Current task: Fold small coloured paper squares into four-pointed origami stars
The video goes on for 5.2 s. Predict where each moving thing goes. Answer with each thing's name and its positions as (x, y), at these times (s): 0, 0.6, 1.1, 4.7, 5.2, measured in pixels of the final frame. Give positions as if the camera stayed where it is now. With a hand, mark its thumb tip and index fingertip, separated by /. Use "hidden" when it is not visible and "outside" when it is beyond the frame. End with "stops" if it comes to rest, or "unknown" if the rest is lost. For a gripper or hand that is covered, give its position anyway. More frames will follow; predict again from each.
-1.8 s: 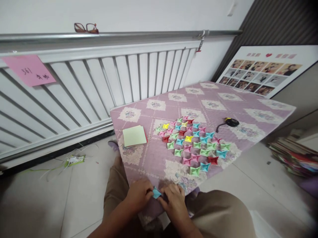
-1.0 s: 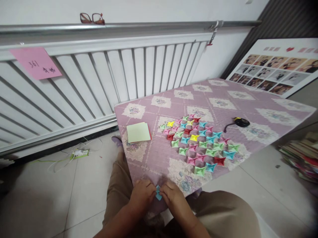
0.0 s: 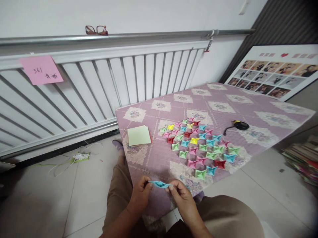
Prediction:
blue origami star: (160, 184) (160, 188) (156, 187) (188, 116) (188, 116)
left hand: (151, 183)/(151, 186) (151, 187)/(156, 187) (151, 187)/(156, 189) (184, 116)/(184, 115) (150, 126)/(152, 126)
right hand: (170, 184)/(168, 189) (167, 190)/(162, 186) (163, 185)/(157, 184) unknown

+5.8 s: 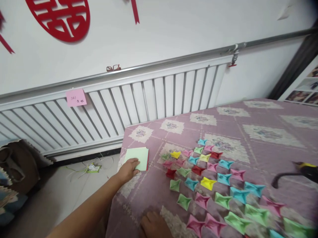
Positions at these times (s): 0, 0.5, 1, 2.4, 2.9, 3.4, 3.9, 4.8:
light green paper square: (137, 159) (135, 158) (135, 157) (134, 222) (135, 222) (136, 220) (138, 217) (140, 215)
left hand: (138, 171)/(141, 163) (137, 168)/(140, 165) (136, 165)/(135, 167) outside/(117, 221) (117, 235)/outside (118, 226)/(119, 207) outside/(144, 229) outside/(144, 223)
right hand: (140, 224)/(143, 225) (143, 227)/(142, 228) (144, 228)/(141, 228) outside/(148, 237) (154, 234)/outside (156, 225)/(156, 204) (156, 221)/(156, 201) (156, 218)/(157, 202)

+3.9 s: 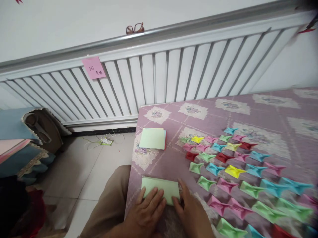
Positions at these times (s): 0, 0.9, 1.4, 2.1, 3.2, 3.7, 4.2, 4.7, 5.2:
left hand: outside/(166, 201) (163, 235)/(164, 195) (161, 227)/(164, 195) (157, 215)/(164, 197) (159, 237)/(166, 201) outside/(165, 200) (142, 230)/(152, 200) (131, 222)/(143, 199) (136, 224)/(144, 203)
right hand: (177, 196)/(177, 180) (177, 193)/(177, 180) (176, 192)/(177, 179) (176, 191)/(177, 179) (167, 205)/(158, 199) (169, 203)/(162, 201) (167, 204)/(161, 204) (164, 203)/(160, 204) (154, 198)/(157, 199)

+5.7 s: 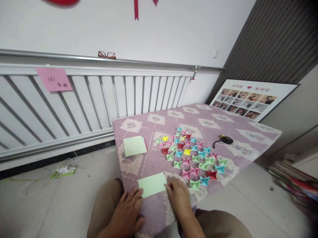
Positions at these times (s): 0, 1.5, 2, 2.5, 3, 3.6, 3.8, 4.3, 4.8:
light green paper square: (153, 184) (153, 184) (153, 184) (153, 183) (156, 201) (156, 198) (155, 195) stops
right hand: (167, 184)/(169, 187) (153, 198)/(151, 192) (156, 195)/(151, 191) (155, 194)/(154, 197) (167, 204)/(160, 203) (168, 209)/(161, 207) (165, 206)/(162, 207) (164, 201)/(163, 205) (164, 198)/(165, 205)

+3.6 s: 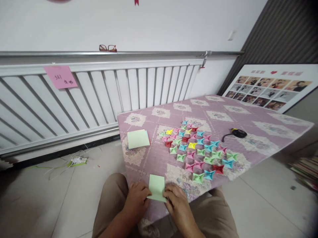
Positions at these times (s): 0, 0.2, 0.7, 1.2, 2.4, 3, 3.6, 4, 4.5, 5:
left hand: (146, 197)/(151, 197) (147, 193)/(148, 196) (149, 186)/(148, 192) (151, 185)/(147, 191) (151, 184)/(147, 188) (150, 185)/(147, 185) (155, 191)/(159, 189) (154, 191)/(159, 189) (155, 191)/(159, 190) (150, 190)/(158, 188)
right hand: (169, 199)/(162, 197) (166, 196)/(163, 196) (165, 191)/(164, 195) (165, 188)/(166, 195) (164, 188)/(167, 195) (164, 189)/(167, 195) (170, 193)/(167, 192) (167, 201)/(160, 194) (161, 201)/(157, 196) (154, 203)/(152, 193)

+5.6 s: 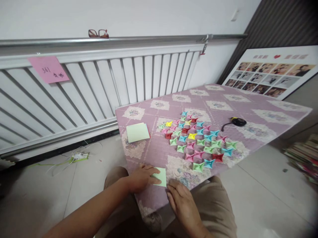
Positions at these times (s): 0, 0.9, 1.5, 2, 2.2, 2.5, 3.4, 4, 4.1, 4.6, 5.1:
light green paper square: (160, 177) (158, 176) (158, 175) (158, 175) (158, 175) (158, 174) (158, 183) (158, 183) (158, 183) (157, 180) (157, 179)
left hand: (154, 183)/(160, 183) (150, 186)/(154, 181) (169, 213)/(164, 185) (168, 207)/(166, 184) (168, 208)/(166, 185) (167, 209)/(167, 186) (144, 194)/(151, 196) (141, 192)/(148, 192) (141, 192)/(149, 186) (142, 186)/(144, 186) (144, 182)/(142, 184)
right hand: (169, 191)/(165, 186) (163, 191)/(159, 185) (167, 186)/(164, 179) (167, 171)/(166, 163) (167, 173)/(166, 166) (165, 175)/(166, 174) (163, 196)/(160, 188) (157, 197)/(153, 190) (157, 197)/(154, 191) (159, 191)/(158, 195) (157, 187)/(160, 193)

